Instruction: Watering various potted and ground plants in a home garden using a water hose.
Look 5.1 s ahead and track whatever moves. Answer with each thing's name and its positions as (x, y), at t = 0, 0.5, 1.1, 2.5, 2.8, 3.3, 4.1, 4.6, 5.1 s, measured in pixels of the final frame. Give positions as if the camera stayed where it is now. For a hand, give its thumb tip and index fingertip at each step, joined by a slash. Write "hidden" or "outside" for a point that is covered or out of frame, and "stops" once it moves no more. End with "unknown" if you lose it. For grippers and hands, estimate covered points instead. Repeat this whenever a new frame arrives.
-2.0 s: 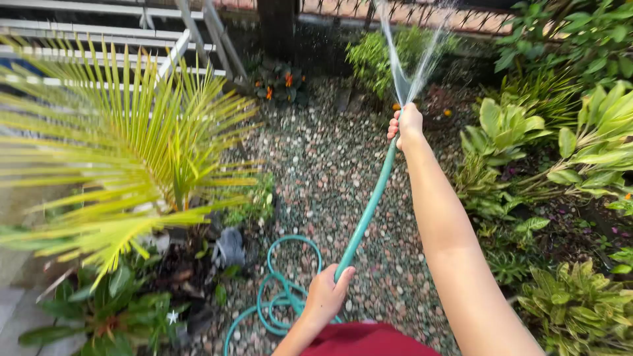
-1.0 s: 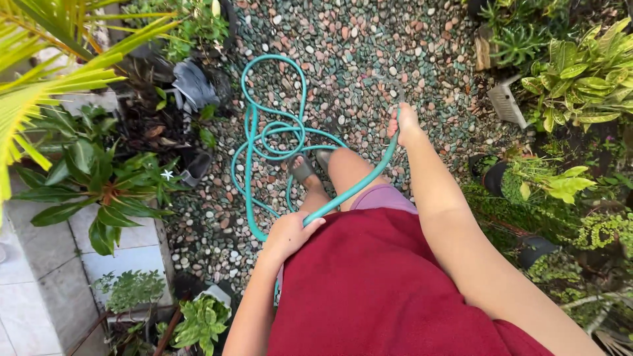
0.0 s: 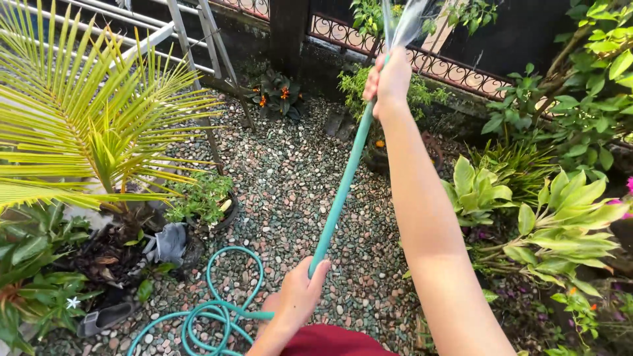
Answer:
teal garden hose: (344, 186) (357, 160) (334, 108) (362, 110) (351, 102) (337, 102) (321, 103) (271, 91) (244, 85)
left hand: (326, 263)/(321, 271) (342, 247)/(339, 257) (320, 210)/(325, 215) (321, 214)/(327, 217) (311, 212)/(318, 213) (300, 209)/(309, 211) (293, 210)/(302, 212) (253, 197)/(264, 198) (229, 185)/(240, 186)
right hand: (395, 50)/(383, 66) (417, 0)/(403, 19) outside outside outside outside outside outside outside

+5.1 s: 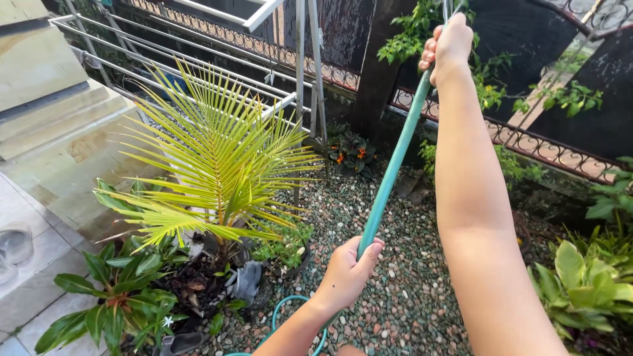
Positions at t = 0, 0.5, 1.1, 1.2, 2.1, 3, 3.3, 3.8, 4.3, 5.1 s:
teal garden hose: (398, 158) (401, 127) (413, 90) (412, 84) (404, 70) (405, 61) (401, 59) (397, 49) (394, 56) (398, 52)
left hand: (379, 246)/(383, 247) (385, 197)/(388, 202) (400, 156)/(402, 158) (399, 150)/(402, 152) (395, 137)/(398, 140) (395, 126)/(397, 130) (391, 125)/(393, 128) (388, 119)/(389, 122) (386, 120)/(387, 124) (387, 118)/(390, 120)
right hand: (453, 21)/(442, 36) (448, 13)/(439, 26) outside outside outside outside outside outside outside outside

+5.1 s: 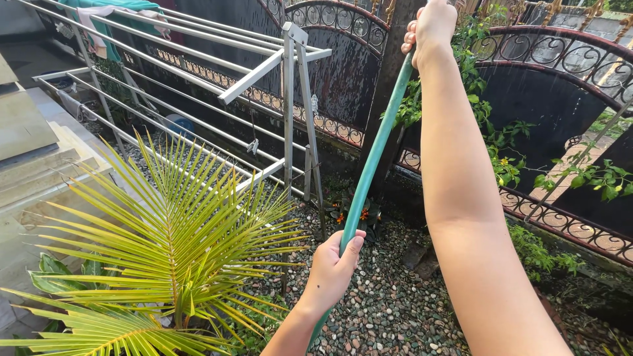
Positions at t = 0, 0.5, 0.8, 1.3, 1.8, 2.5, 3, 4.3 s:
teal garden hose: (378, 148) (378, 141) (392, 142) (392, 141) (406, 147) (417, 146) (425, 142) (451, 228)
left hand: (359, 238)/(365, 236) (361, 235)/(365, 234) (368, 237)/(373, 234) (368, 237)/(373, 234) (376, 243)/(380, 241) (383, 244)/(388, 241) (388, 243)/(393, 240) (417, 305)/(421, 305)
right hand: outside/(425, 18) outside/(437, 11) outside/(452, 6) outside/(457, 3) outside/(474, 12) outside/(497, 8) outside/(509, 1) (536, 108)/(517, 125)

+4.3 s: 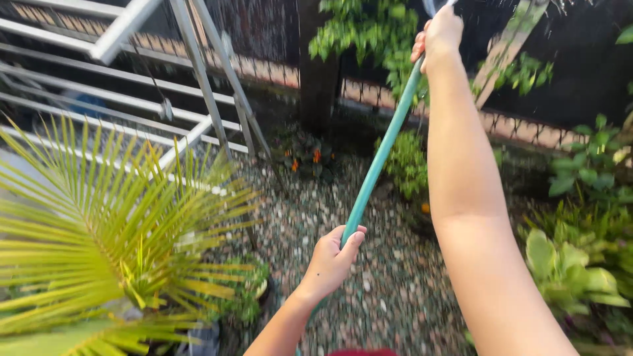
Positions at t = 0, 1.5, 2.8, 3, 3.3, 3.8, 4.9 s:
teal garden hose: (384, 151) (354, 247) (357, 145) (361, 137) (366, 138) (363, 149) (383, 164)
left hand: (360, 234)/(365, 232) (334, 333)/(339, 326) (330, 252)/(338, 241) (331, 245)/(337, 234) (333, 246)/(339, 235) (336, 252)/(342, 243) (352, 263)/(359, 250)
right hand: (450, 5)/(434, 28) (383, 140)/(370, 155) outside/(416, 9) outside/(423, 4) outside/(431, 2) outside/(427, 12) (468, 9)/(453, 28)

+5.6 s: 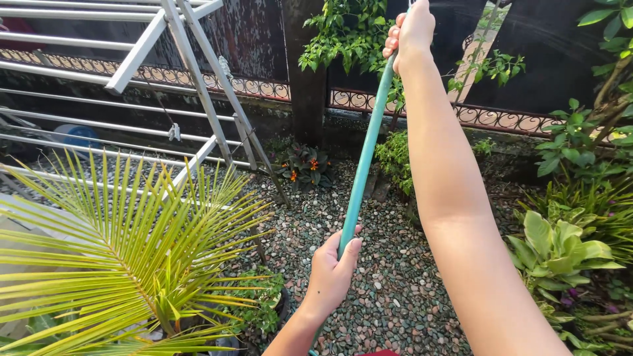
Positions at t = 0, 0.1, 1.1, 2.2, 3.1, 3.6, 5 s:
teal garden hose: (369, 148) (366, 145) (370, 133) (399, 147) (400, 144) (400, 141) (442, 62)
left hand: (359, 240)/(362, 230) (356, 239)/(359, 227) (355, 230)/(357, 217) (374, 239)/(376, 227) (375, 234)/(377, 223) (376, 232)/(377, 220) (421, 129)/(421, 125)
right hand: outside/(406, 23) outside/(402, 22) outside/(432, 8) outside/(462, 24) (472, 5)/(459, 24) (474, 1)/(461, 20) outside

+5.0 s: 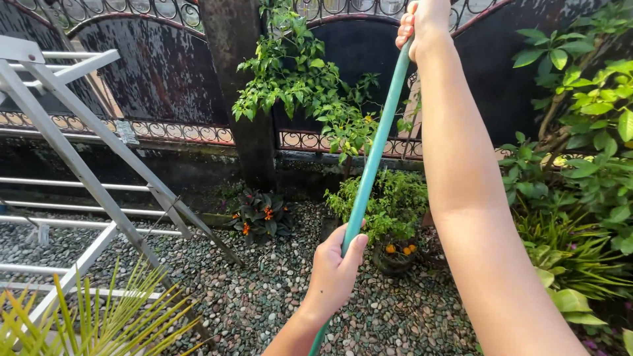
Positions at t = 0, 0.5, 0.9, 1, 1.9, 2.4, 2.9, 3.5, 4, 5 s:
teal garden hose: (382, 136) (364, 120) (358, 119) (357, 120) (314, 99) (308, 108) (308, 125) (301, 150) (294, 146) (341, 344)
left hand: (364, 236)/(365, 224) (342, 210)/(345, 204) (333, 210)/(336, 203) (333, 211)/(336, 203) (298, 212)/(299, 198) (294, 215)/(294, 201) (294, 222)/(296, 207) (287, 244)/(291, 231) (281, 244)/(285, 231) outside
right hand: outside/(419, 11) outside outside outside outside outside outside (324, 7)/(318, 21) (322, 2)/(315, 16) (378, 273)/(371, 282)

